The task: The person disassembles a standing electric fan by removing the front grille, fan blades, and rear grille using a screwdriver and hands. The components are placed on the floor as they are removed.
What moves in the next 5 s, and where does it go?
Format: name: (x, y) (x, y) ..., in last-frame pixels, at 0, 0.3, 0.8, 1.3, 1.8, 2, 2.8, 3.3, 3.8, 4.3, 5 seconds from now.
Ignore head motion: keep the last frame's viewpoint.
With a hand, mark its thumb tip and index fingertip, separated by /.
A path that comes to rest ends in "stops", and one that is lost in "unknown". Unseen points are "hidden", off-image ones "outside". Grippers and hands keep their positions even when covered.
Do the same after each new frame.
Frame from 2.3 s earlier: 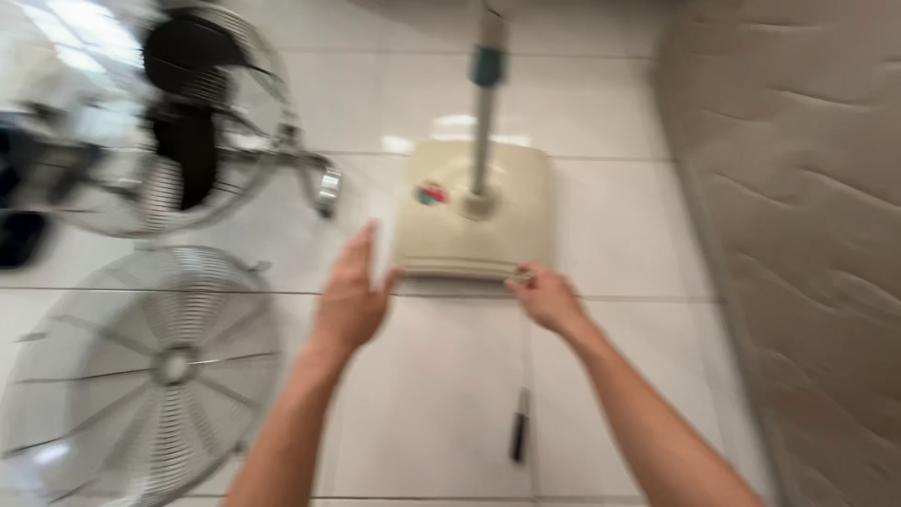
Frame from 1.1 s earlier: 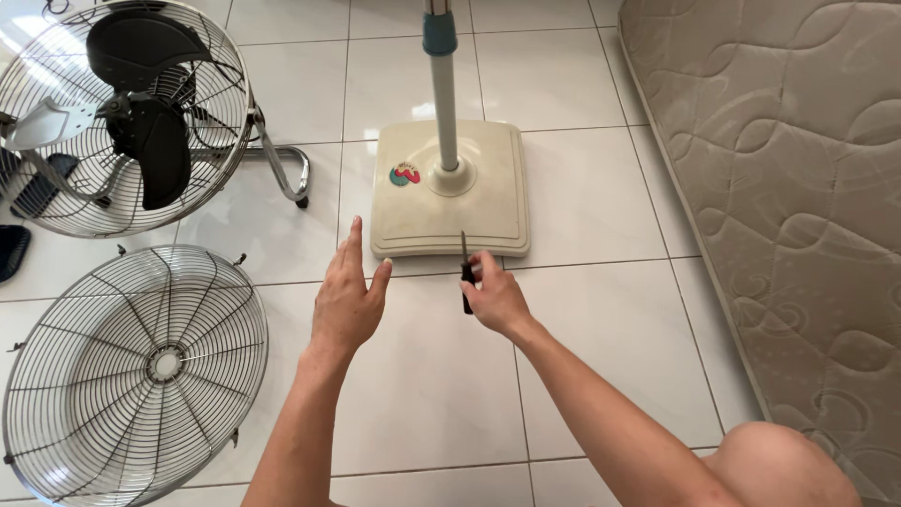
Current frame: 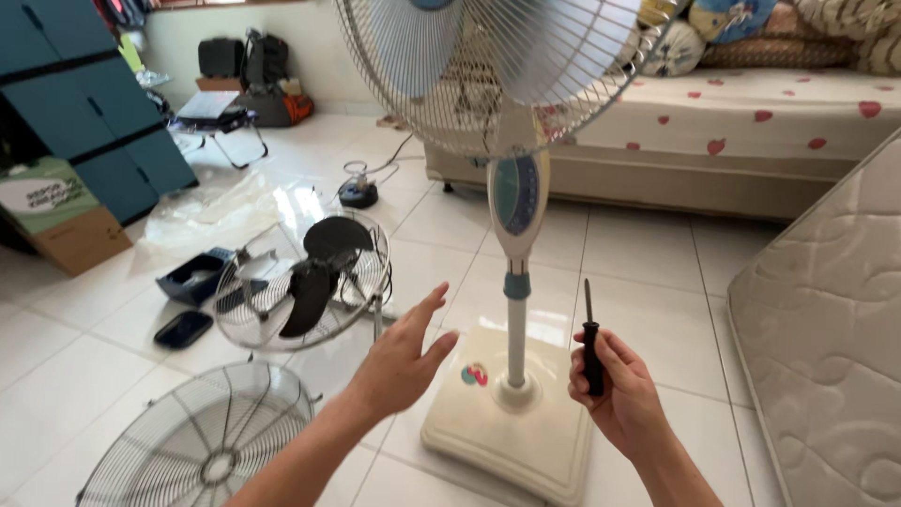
black-handled screwdriver: (591, 342) (548, 268) (510, 197) (511, 166) (532, 168) (539, 169) (528, 187) (513, 185) (510, 175) (511, 175) (507, 169)
left hand: (453, 334)/(440, 284) (427, 313)/(421, 272) (414, 240)/(423, 214) (468, 174)/(488, 168) (482, 164)/(502, 170) (483, 168)/(503, 176) (509, 198)/(521, 192) (525, 189)/(530, 197) (532, 190)/(536, 192) (532, 185)/(537, 180) (535, 173)/(539, 182)
right hand: (601, 335)/(580, 339) (559, 285)/(555, 280) (544, 209)/(541, 213) (541, 183)/(540, 176) (551, 175)/(551, 176) (551, 176)/(552, 178) (536, 200)/(550, 187) (575, 178)/(566, 210) (556, 188)/(562, 191) (574, 180)/(568, 192) (557, 191)/(573, 167)

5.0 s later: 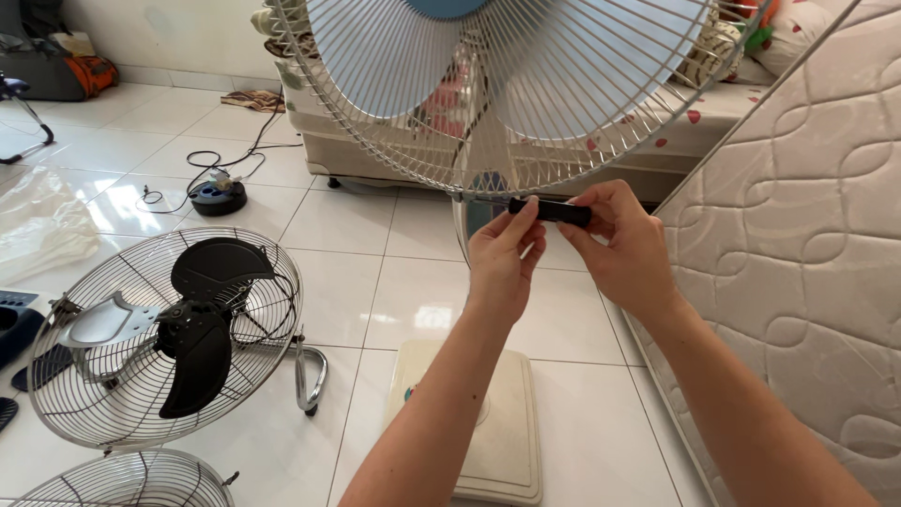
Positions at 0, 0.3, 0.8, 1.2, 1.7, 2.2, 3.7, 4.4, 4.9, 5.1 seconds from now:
left hand: (530, 202)/(533, 212) (523, 208)/(527, 197) (526, 201)/(536, 214) (528, 208)/(527, 211) (523, 202)/(532, 215) (516, 216)/(521, 201) (517, 203)/(520, 212) (514, 210)/(520, 205) (524, 204)/(535, 207) (528, 203)/(534, 203)
right hand: (565, 225)/(581, 201) (576, 205)/(562, 223) (562, 227)/(555, 201) (577, 201)/(558, 210) (556, 226)/(547, 208) (562, 214)/(549, 215) (550, 226)/(547, 210) (566, 206)/(550, 212) (557, 228)/(571, 214) (555, 229)/(566, 212)

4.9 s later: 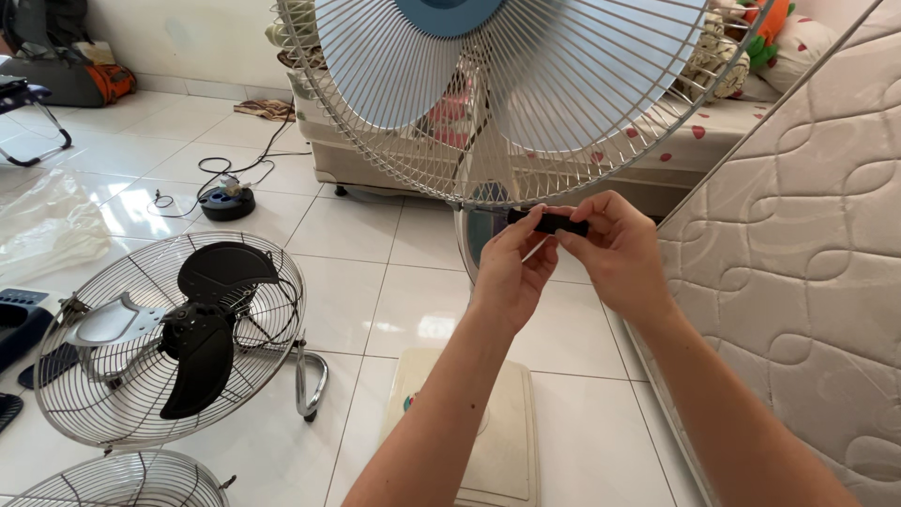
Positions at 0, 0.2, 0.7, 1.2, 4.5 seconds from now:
left hand: (531, 211)/(542, 214) (534, 211)/(540, 211) (532, 215)/(537, 209) (534, 218)/(532, 210) (424, 222)/(437, 214)
right hand: (563, 235)/(577, 222) (561, 236)/(572, 219) (569, 229)/(559, 220) (571, 226)/(560, 216) (553, 440)/(543, 461)

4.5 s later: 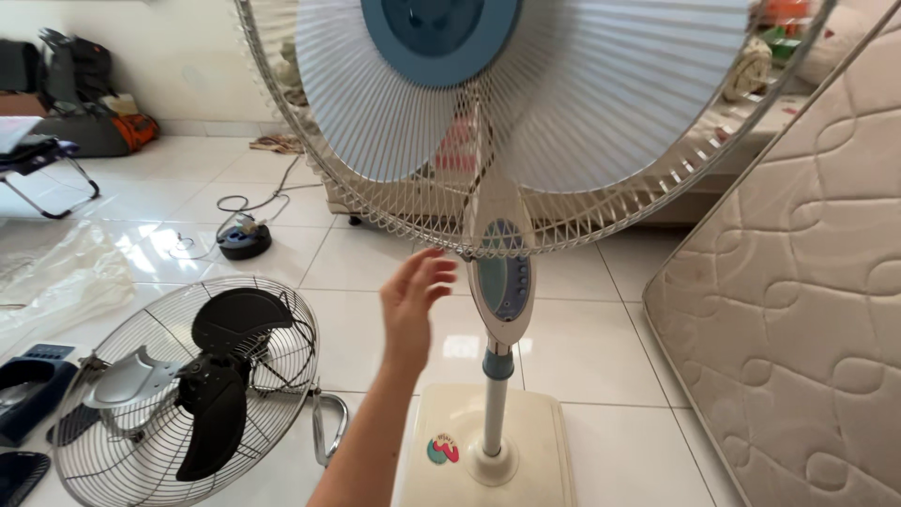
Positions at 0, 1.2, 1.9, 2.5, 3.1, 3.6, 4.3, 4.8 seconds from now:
wire fan grille with blue hub: (445, 25) (439, 15) (430, 6) (426, 5) (413, 12) (414, 12) (415, 15) (425, 7)
thin blue grille retaining ring: hidden outside outside outside outside outside (482, 2) outside
left hand: (429, 264)/(443, 253) (274, 106)/(296, 108) (261, 96)/(303, 107) (264, 107)/(307, 106) (265, 106)/(310, 115) (265, 106)/(309, 130) (269, 105)/(314, 120) (267, 95)/(318, 108)
right hand: (594, 478)/(584, 502) outside outside outside outside/(751, 20) outside outside outside

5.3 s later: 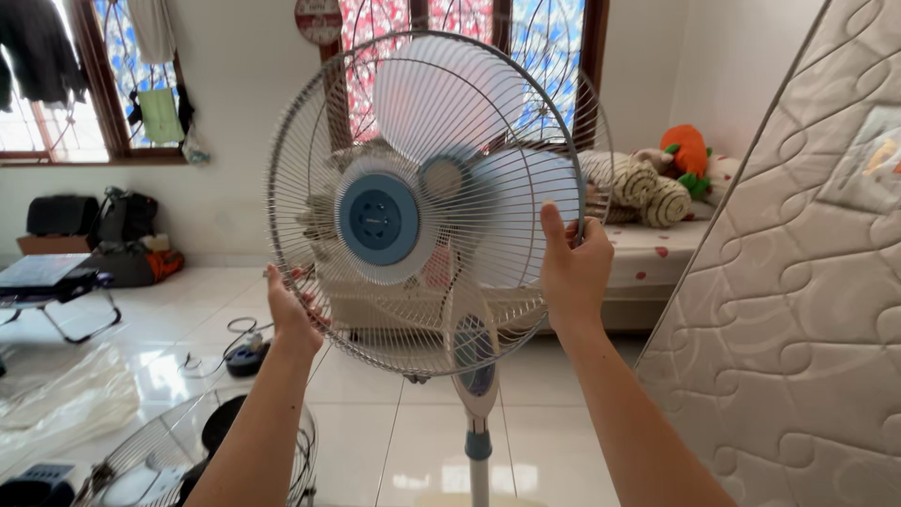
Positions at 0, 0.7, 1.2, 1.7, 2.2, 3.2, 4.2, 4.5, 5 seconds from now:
wire fan grille with blue hub: (380, 220) (413, 481) outside outside outside outside outside outside outside
thin blue grille retaining ring: (425, 204) (380, 363) outside outside outside outside outside outside outside
left hand: (268, 272)/(302, 276) (259, 431)/(277, 445) outside/(353, 491) outside/(417, 488) outside outside outside outside outside
right hand: (550, 205)/(562, 242) (601, 360)/(584, 400) (637, 487)/(606, 460) outside outside outside outside outside outside

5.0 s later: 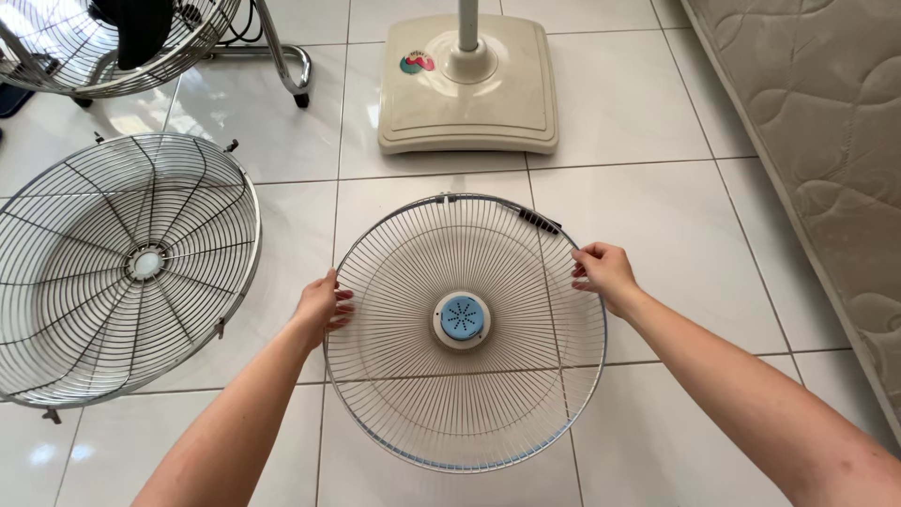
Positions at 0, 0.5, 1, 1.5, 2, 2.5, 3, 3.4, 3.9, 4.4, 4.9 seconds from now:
black-handled screwdriver: (531, 215) (531, 215) (531, 215) (531, 215) (531, 215) (531, 215) (531, 215) (531, 215) (534, 216) (557, 231) (677, 270)
thin blue grille retaining ring: (465, 331) (472, 323) (457, 323) (474, 368) (478, 381) (479, 375) (444, 379) (431, 379) (428, 376) (426, 355) (496, 321)
left hand: (333, 271)/(342, 287) (346, 265)/(346, 279) (332, 263)/(327, 262) (332, 303)/(331, 295) (345, 312)/(341, 305) (342, 310)/(336, 311) (316, 321)/(302, 310) (305, 324)/(297, 320) (305, 320)/(293, 323) (293, 300)/(288, 323) (347, 266)/(349, 284)
right hand: (573, 251)/(573, 262) (579, 240)/(577, 245) (561, 229)/(567, 248) (583, 276)/(583, 266) (579, 294)/(593, 280) (573, 279)/(581, 272) (546, 291)/(551, 277) (543, 269)/(555, 260) (554, 244)/(546, 210) (557, 246)/(560, 250) (641, 289)/(662, 290)

